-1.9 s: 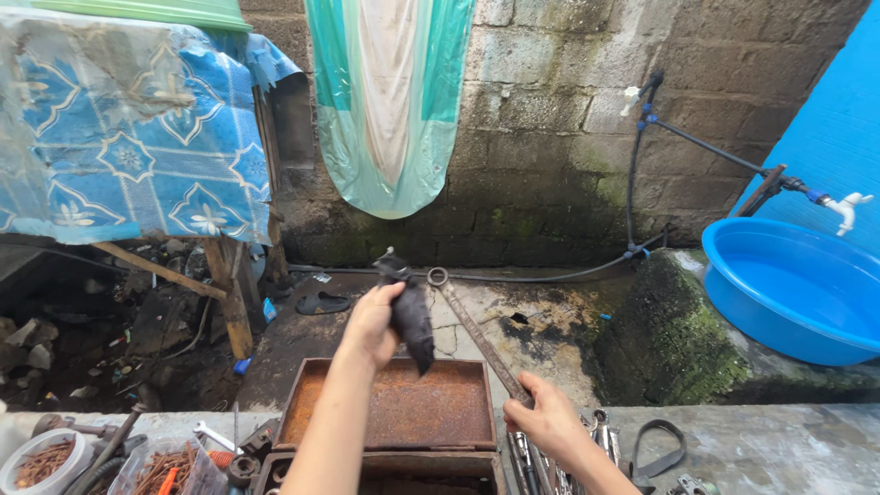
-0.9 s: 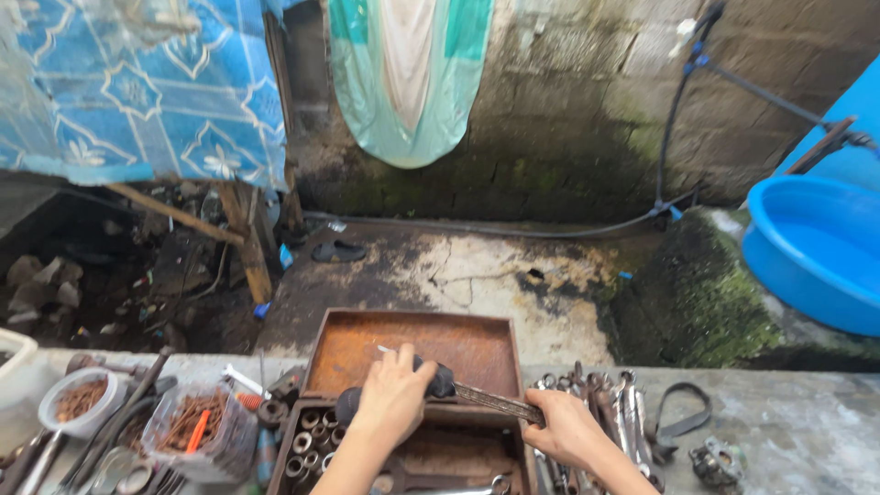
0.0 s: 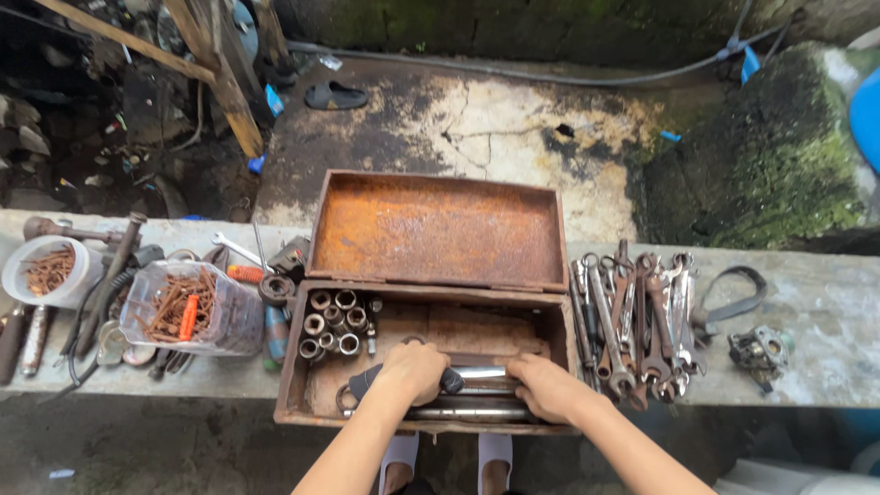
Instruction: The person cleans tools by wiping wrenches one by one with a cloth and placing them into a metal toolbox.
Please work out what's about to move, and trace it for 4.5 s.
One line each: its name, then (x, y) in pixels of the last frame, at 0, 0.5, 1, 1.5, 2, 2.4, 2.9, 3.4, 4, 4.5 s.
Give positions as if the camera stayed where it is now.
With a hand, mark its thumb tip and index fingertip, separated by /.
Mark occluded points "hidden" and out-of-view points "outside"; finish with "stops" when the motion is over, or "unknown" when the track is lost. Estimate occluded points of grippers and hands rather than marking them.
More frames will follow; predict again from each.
dark cleaning cloth: (374, 381) (378, 384) (375, 375) (384, 375) (462, 378) (465, 389) (408, 362) (475, 368) (452, 366) (549, 343)
long tarnished combination wrench: (470, 359) (466, 355) (474, 359) (478, 360) (487, 366) (489, 392) hidden hidden (481, 394) (481, 394)
large shiny chrome wrench: (474, 373) (474, 373) (474, 373) (474, 373) (474, 373) (474, 373) (488, 368) (494, 367) (488, 377) (488, 377)
left hand: (429, 379)/(442, 370) (427, 380)/(432, 377) (429, 366)/(436, 357) (437, 370)/(446, 364) (444, 376)/(459, 369) (451, 400)/(463, 378) (465, 394)/(463, 376) (455, 370)/(460, 362) (485, 352)/(476, 328) (551, 303)/(559, 302)
right hand: (520, 394)/(503, 372) (523, 381)/(515, 378) (532, 371)/(520, 347) (540, 377)/(532, 366) (521, 385)/(519, 371) (518, 380)/(517, 378) (533, 383)/(528, 379) (531, 378)/(521, 365) (520, 370)/(519, 360) (600, 358)/(598, 353)

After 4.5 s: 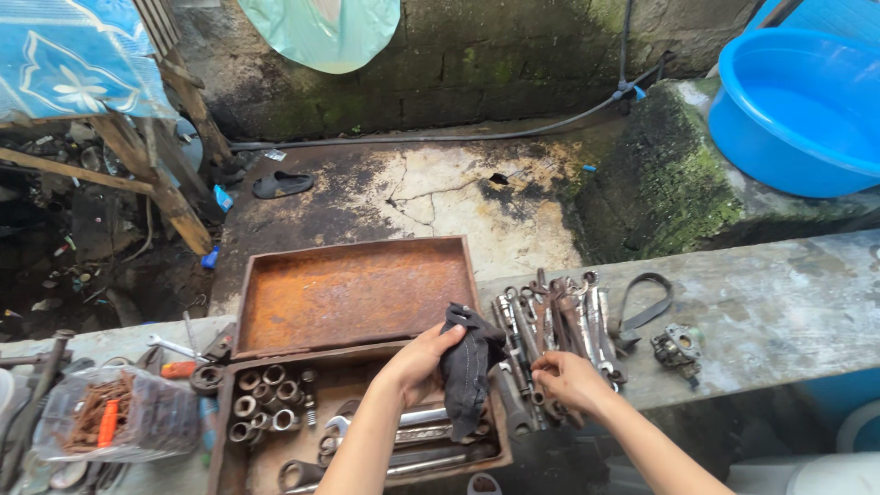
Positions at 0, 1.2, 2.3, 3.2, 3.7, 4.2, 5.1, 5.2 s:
dark cleaning cloth: (467, 368) (461, 359) (424, 238) (358, 223) (357, 250) (407, 270) (383, 225) (381, 226)
large dark rusty combination wrench: (512, 392) (507, 374) (523, 190) (502, 209) (510, 218) (461, 190) (394, 300) (396, 304)
left hand: (461, 330)/(473, 328) (434, 323)/(444, 323) (410, 194)/(409, 208) (375, 216)/(353, 190) (329, 212)/(332, 197) (418, 245)/(427, 228) (300, 167)/(338, 171) (300, 174)/(337, 175)
right hand: (533, 376)/(533, 372) (502, 370)/(509, 373) (482, 231)/(486, 223) (459, 211)/(461, 209) (473, 220)/(476, 218) (437, 258)/(434, 254) (421, 344)/(410, 322) (420, 353)/(408, 335)

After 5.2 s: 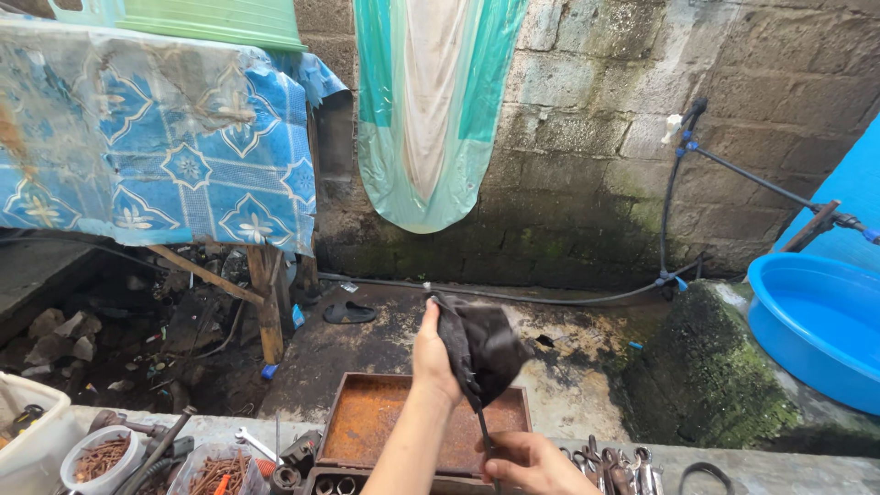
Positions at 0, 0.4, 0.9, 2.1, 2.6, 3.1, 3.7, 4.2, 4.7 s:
dark cleaning cloth: (483, 348) (467, 358) (489, 415) outside (441, 494) (431, 492) outside (428, 473) outside
large dark rusty combination wrench: (481, 415) (471, 424) (484, 422) outside (453, 486) (449, 483) (469, 491) (457, 487) (441, 483)
left hand: (429, 301)/(457, 306) (448, 313)/(448, 331) (479, 362)/(484, 381) outside/(486, 493) outside/(503, 479) outside/(493, 481) outside/(497, 475) (477, 487)/(496, 471) outside
right hand: (492, 467)/(480, 449) (476, 467)/(475, 453) (488, 439)/(485, 425) outside/(544, 466) outside/(545, 457) outside/(545, 459) outside/(543, 457) outside/(541, 460) outside/(468, 480)

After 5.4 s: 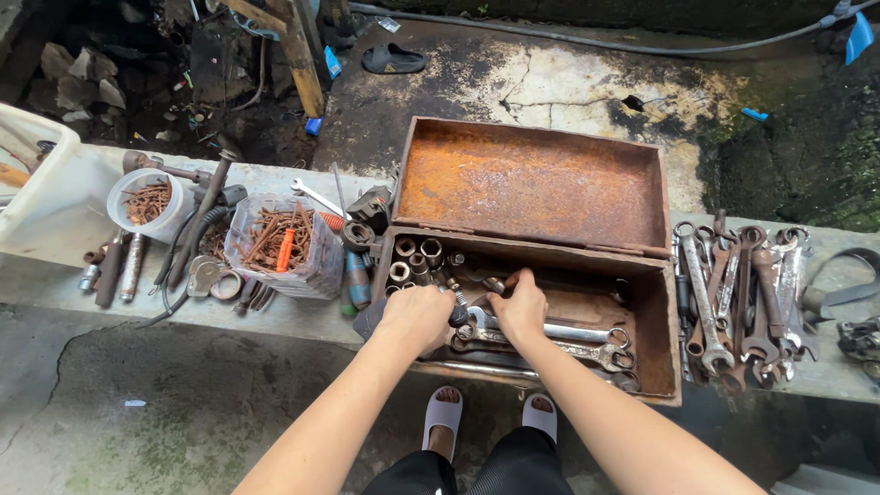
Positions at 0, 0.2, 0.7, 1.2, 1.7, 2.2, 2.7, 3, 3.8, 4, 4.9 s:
dark cleaning cloth: (371, 319) (370, 319) (438, 293) (372, 298) (445, 268) (449, 268) (453, 281) (453, 278) (446, 270) (447, 268) (440, 257)
small metal socket: (494, 285) (492, 286) (468, 285) (472, 281) (459, 300) (462, 283) (464, 296) (462, 294) (451, 290) (460, 275) (461, 281)
left hand: (440, 321)/(442, 309) (436, 319)/(439, 308) (428, 307)/(426, 286) (458, 306)/(454, 275) (445, 288)/(437, 255) (447, 286)/(446, 260) (443, 290)/(453, 273) (436, 283)/(449, 266) (433, 283)/(439, 262) (431, 278)/(439, 259) (434, 270)/(434, 247)
right hand: (489, 294)/(513, 283) (492, 294)/(513, 282) (472, 297)/(482, 279) (465, 288)/(469, 274) (457, 314)/(472, 305) (459, 276)/(456, 275) (463, 289)/(459, 282) (458, 307)/(462, 292) (453, 292)/(460, 288) (452, 286)/(456, 280) (459, 296)/(463, 278)

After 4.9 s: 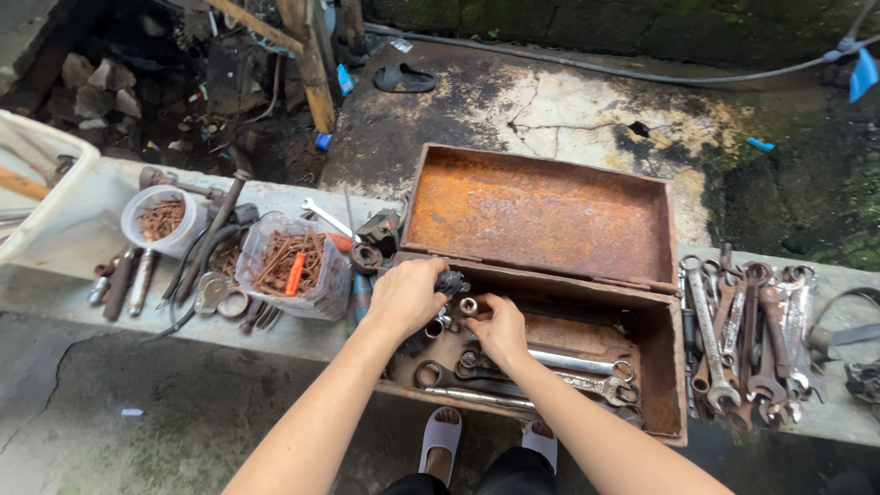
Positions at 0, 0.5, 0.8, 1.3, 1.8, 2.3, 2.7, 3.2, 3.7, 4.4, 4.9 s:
dark cleaning cloth: (450, 283) (451, 285) (458, 279) (551, 326) (680, 325) (687, 324) (706, 333) (682, 328) (777, 296) (644, 234) (742, 156)
slim silver combination wrench: hidden hidden hidden hidden (724, 328) (699, 323) (697, 324) (698, 325) (823, 203) (794, 186) (692, 161)
small metal socket: (469, 305) (462, 305) (457, 329) stops
left hand: (444, 297)/(444, 274) (444, 301)/(443, 275) (462, 294)/(453, 273) (581, 304)/(561, 276) (673, 274)/(683, 277) (669, 289)/(660, 283) (683, 306)/(699, 303) (663, 292)/(670, 299) (791, 257)/(748, 268) (633, 172)/(614, 190) (725, 78)/(702, 95)
right hand: (466, 320)/(471, 302) (466, 318)/(474, 307) (485, 328)/(490, 302) (589, 317)/(584, 301) (732, 357)/(714, 345) (689, 362)/(690, 355) (676, 371)/(688, 365) (693, 342)/(688, 340) (759, 278)/(754, 264) (790, 198)/(743, 188) (695, 214)/(662, 228)

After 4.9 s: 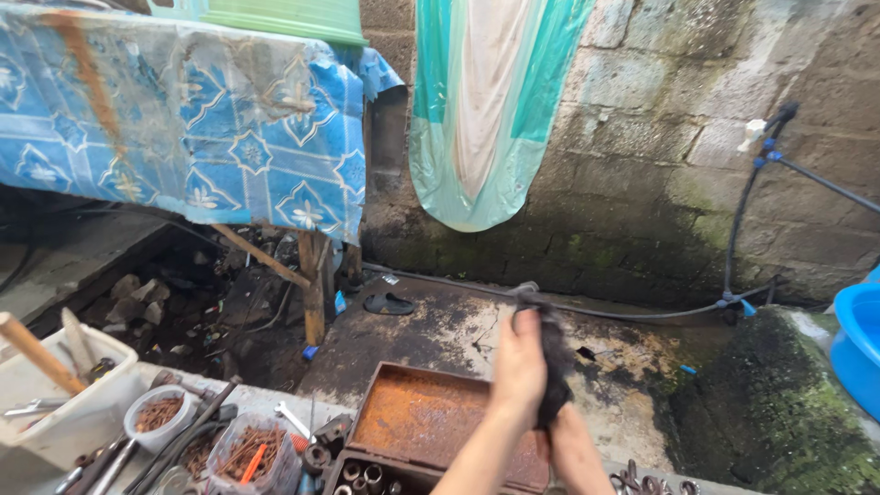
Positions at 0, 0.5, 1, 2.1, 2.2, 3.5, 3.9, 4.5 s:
dark cleaning cloth: (550, 360) (524, 377) (542, 375) outside outside outside outside outside
slim silver combination wrench: (543, 360) (542, 397) (565, 422) outside outside hidden hidden hidden
left hand: (524, 315)/(528, 321) (537, 333)/(519, 342) (501, 336)/(531, 338) outside outside outside (480, 477)/(465, 474) (537, 456)/(546, 460)
right hand: (562, 401)/(544, 411) (552, 421)/(545, 443) (568, 425)/(560, 445) outside outside outside outside outside

